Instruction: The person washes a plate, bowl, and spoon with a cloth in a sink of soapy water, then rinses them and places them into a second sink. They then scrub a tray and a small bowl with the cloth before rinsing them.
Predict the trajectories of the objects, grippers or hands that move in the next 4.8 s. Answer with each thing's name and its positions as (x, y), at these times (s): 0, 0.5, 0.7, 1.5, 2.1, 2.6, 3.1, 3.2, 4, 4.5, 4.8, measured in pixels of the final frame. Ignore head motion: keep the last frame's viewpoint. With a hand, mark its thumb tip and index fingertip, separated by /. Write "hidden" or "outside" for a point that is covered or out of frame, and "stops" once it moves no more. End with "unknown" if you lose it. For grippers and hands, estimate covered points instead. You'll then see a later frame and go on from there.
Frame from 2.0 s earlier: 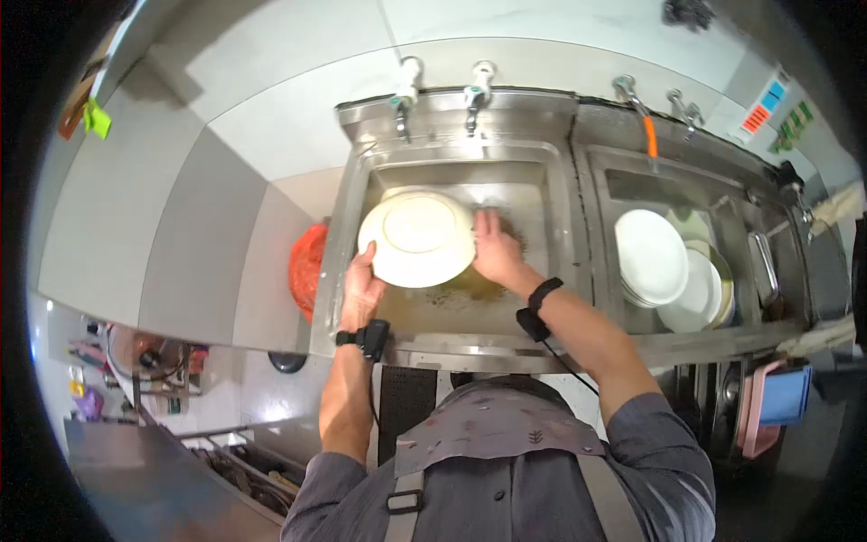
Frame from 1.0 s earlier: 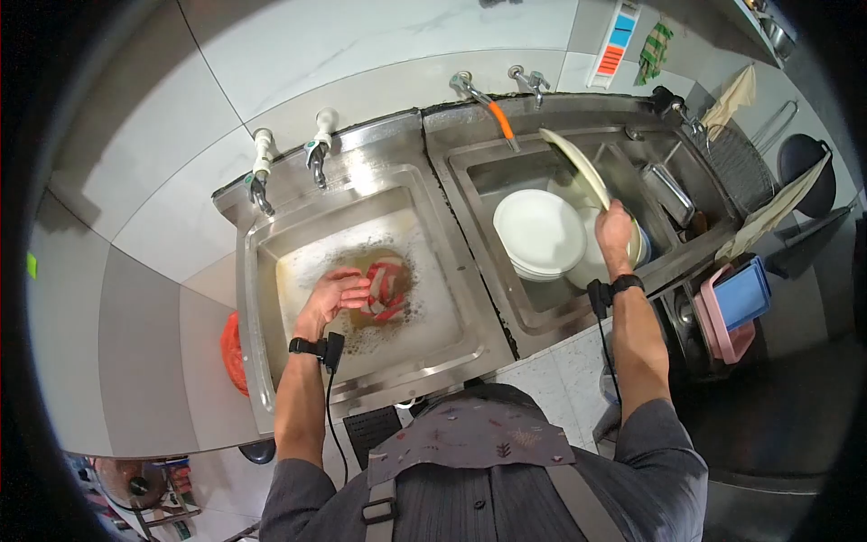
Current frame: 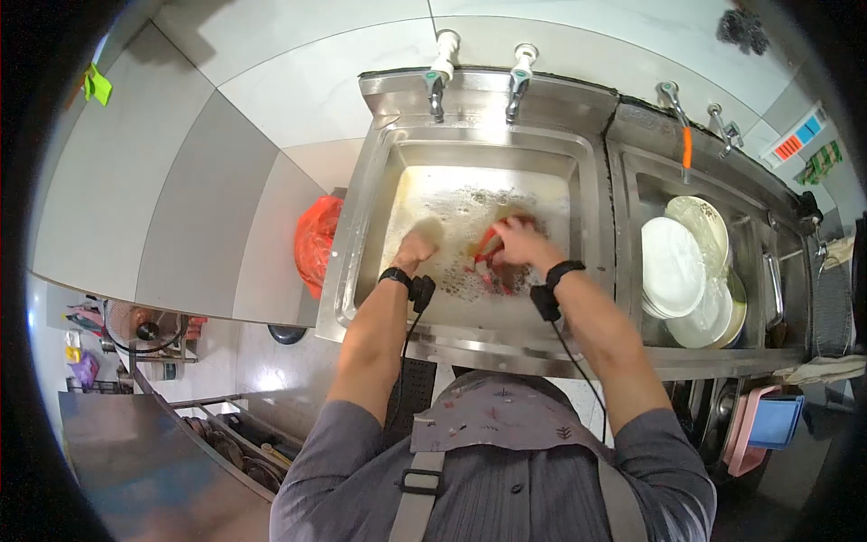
red and grey dishcloth: (499, 252) (502, 283) (508, 284) (470, 223) (459, 228) (449, 232) (496, 248) (509, 233) (489, 213) (523, 259) (463, 255)
cream scalloped dish with green patch: hidden hidden hidden (484, 267) (484, 248) (496, 239) (477, 232) (476, 234) (454, 222) (448, 239) (445, 232)
left hand: (438, 241)/(436, 232) (450, 261)/(450, 249) (448, 256)/(456, 251) (463, 253)/(468, 226) (459, 257)/(462, 227) (454, 246)/(466, 229) (446, 222)/(458, 222) (449, 226)/(457, 225) (405, 218)/(420, 228) (428, 244)/(429, 235) (445, 251)/(445, 231)
right hand: (498, 257)/(499, 225) (525, 278)/(524, 278) (535, 261)/(537, 261) (471, 245)/(462, 212) (509, 247)/(507, 235) (458, 240)/(446, 229) (491, 272)/(497, 263) (502, 251)/(506, 235) (503, 222)/(489, 211) (521, 252)/(518, 249) (465, 254)/(457, 243)

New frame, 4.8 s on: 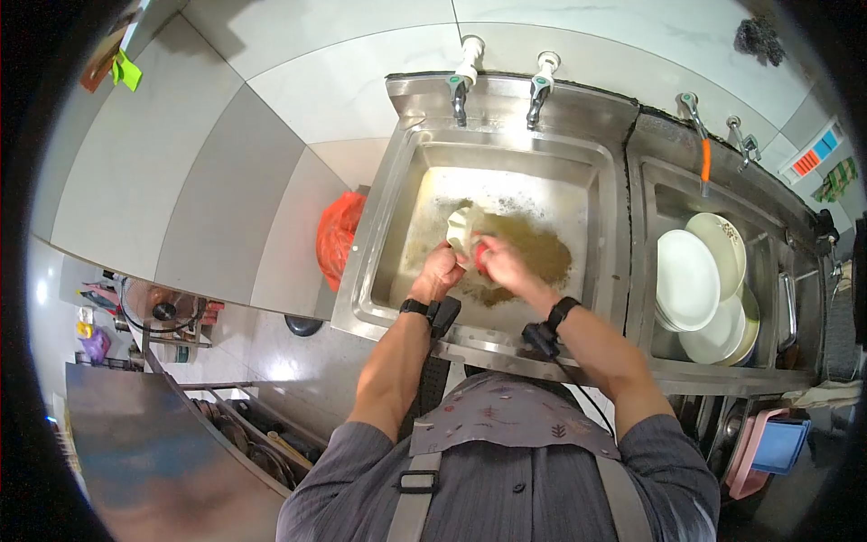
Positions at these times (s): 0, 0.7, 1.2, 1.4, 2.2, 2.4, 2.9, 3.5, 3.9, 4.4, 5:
red and grey dishcloth: (481, 256) (496, 236) (505, 254) (479, 254) hidden hidden hidden (547, 287) (541, 283) (538, 212) (593, 212)
cream scalloped dish with green patch: (465, 233) (489, 256) (492, 227) (492, 212) (500, 252) (507, 247) (509, 236) (496, 266) (493, 262) (490, 223) (553, 202)
left hand: (464, 251)/(465, 232) (470, 267)/(479, 242) (474, 245)/(480, 217) (479, 241)/(486, 212) (463, 299)/(466, 290) (445, 290)/(443, 278) (428, 269)/(427, 262) (447, 291)/(447, 285) (448, 287)/(451, 285) (470, 247)/(467, 250) (485, 232)/(487, 235)
right hand: (483, 255)/(475, 245) (500, 217)/(492, 209) (510, 241)/(504, 246) (484, 233)/(475, 236) (541, 253)/(546, 254) (549, 248)/(553, 247) (560, 230)/(565, 215) (538, 272)/(540, 267) (531, 276)/(534, 272) (541, 221)/(542, 215) (590, 219)/(597, 220)

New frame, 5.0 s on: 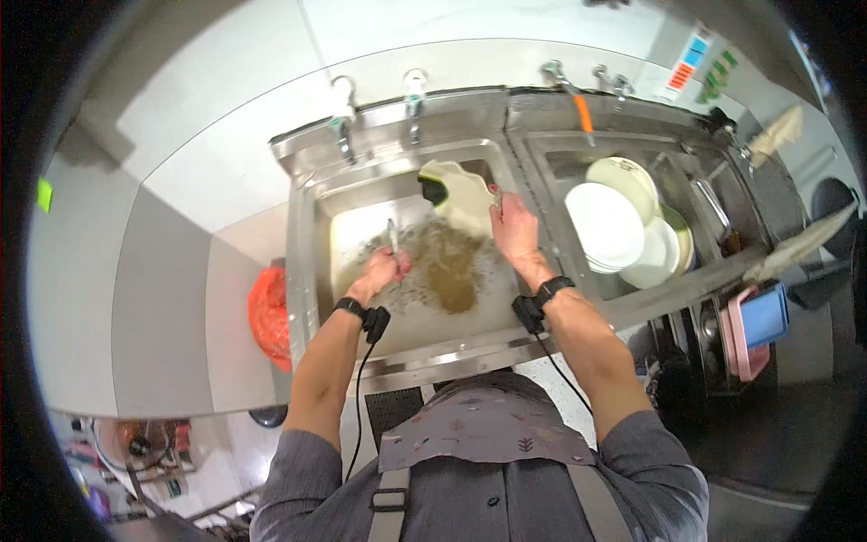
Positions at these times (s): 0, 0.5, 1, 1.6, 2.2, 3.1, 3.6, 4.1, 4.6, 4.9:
red and grey dishcloth: (496, 198) (530, 218) (452, 242) (417, 269) (426, 261) (438, 259) (418, 247) (438, 228) (432, 265) (435, 273)
cream scalloped dish with green patch: (458, 196) (539, 185) (627, 199) stops
steel ladle: (396, 248) (408, 253) (396, 257) (378, 245) (397, 261) (407, 268) (414, 257) (441, 231) (447, 225) (445, 226)
left hand: (404, 256)/(407, 259) (416, 262)/(420, 266) (406, 254)/(399, 263) (373, 230)/(377, 234) (390, 249)/(396, 252) (397, 272)/(405, 273) (407, 267)/(412, 262) (406, 281)/(406, 278) (405, 255)/(404, 254) (439, 239)/(440, 243)
right hand: (496, 206)/(502, 204) (555, 206)/(541, 201) (463, 219)/(449, 221) (423, 279)/(422, 266) (441, 260)/(433, 255) (439, 257)/(430, 252) (430, 227)/(420, 230) (440, 211)/(436, 212) (430, 258)/(429, 260) (425, 277)/(422, 272)

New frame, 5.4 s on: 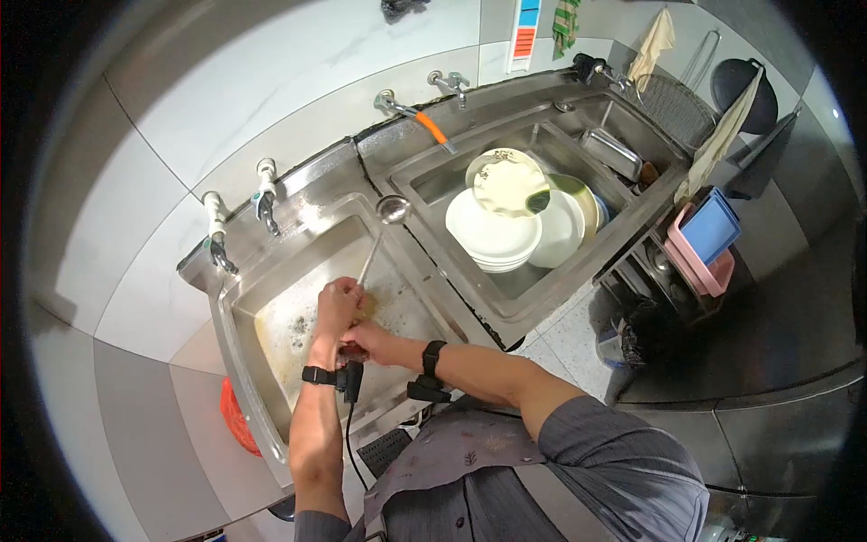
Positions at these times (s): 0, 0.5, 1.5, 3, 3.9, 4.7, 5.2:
red and grey dishcloth: (352, 341) (375, 295) (394, 342) (368, 325) (347, 316) (345, 324) (342, 325)
steel ladle: (371, 257) (412, 242) (482, 211) stops
white soup spoon: hidden hidden hidden (356, 336) (356, 328) (348, 331) (348, 301)
left hand: (359, 286)/(359, 295) (358, 274)/(369, 281) (327, 332)/(327, 333) (340, 326)/(340, 332) (350, 335)/(344, 334) (338, 336)/(340, 347) (342, 327)/(347, 331)
right hand: (334, 335)/(338, 337) (371, 278)/(366, 280) (391, 348)/(396, 341) (363, 334)/(363, 326) (340, 305)/(341, 303) (342, 319)/(332, 303) (332, 308)/(330, 313)

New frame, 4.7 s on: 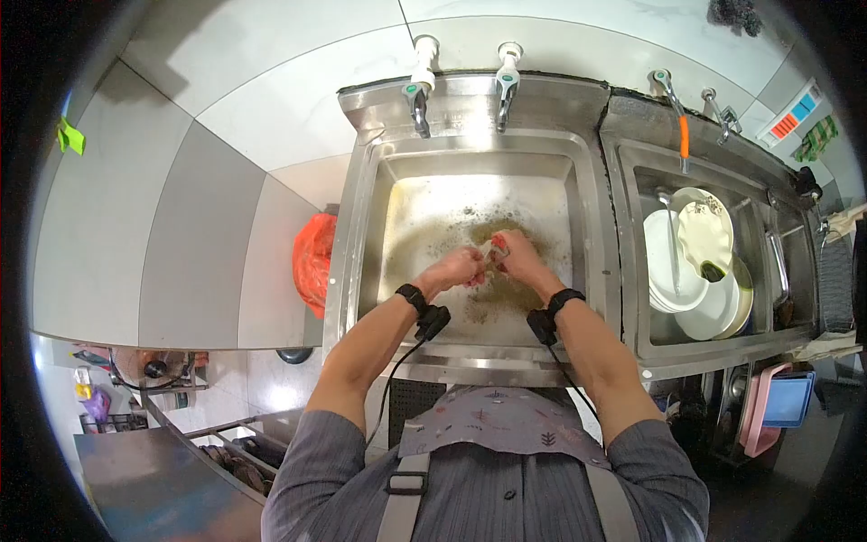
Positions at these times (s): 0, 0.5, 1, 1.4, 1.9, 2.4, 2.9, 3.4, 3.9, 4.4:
red and grey dishcloth: (496, 253) (496, 255) (498, 257) (522, 279) (534, 280) (534, 275) (543, 263) (541, 269) hidden hidden
white soup spoon: (485, 256) (503, 227) (489, 228) (503, 199) (659, 249) stops
left hand: (487, 265)/(481, 276) (494, 257)/(496, 263) (486, 220)/(481, 225) (498, 192)/(500, 198) (603, 219)/(602, 213) (448, 222)/(440, 216) (505, 267)/(498, 265) (475, 295)/(473, 296) (429, 294)/(426, 294) (458, 325)/(446, 321)
right hand: (496, 247)/(497, 226) (497, 233)/(490, 235) (492, 248)/(490, 240) (512, 280)/(511, 276) (525, 264)/(526, 264) (525, 266)/(525, 264) (538, 252)/(537, 248) (542, 278)/(543, 252) (531, 312)/(535, 314) (524, 315)/(523, 315)

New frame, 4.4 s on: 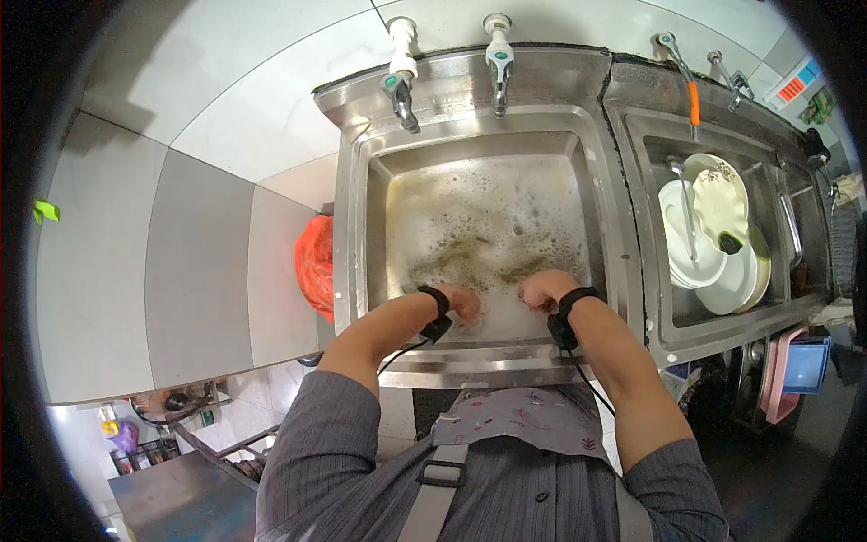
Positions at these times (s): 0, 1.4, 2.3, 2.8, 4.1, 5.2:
red and grey dishcloth: hidden hidden (511, 296) hidden (623, 298) hidden
left hand: (474, 319)/(461, 316) (450, 230)/(446, 229) (489, 292)/(484, 285) (460, 253)/(463, 251) (572, 338)/(567, 323) (820, 341)/(817, 341)
right hand: (542, 307)/(540, 305) (552, 279)/(542, 266) (517, 286)/(509, 286) (487, 267)/(479, 244) (589, 367)/(587, 357) (812, 356)/(812, 347)

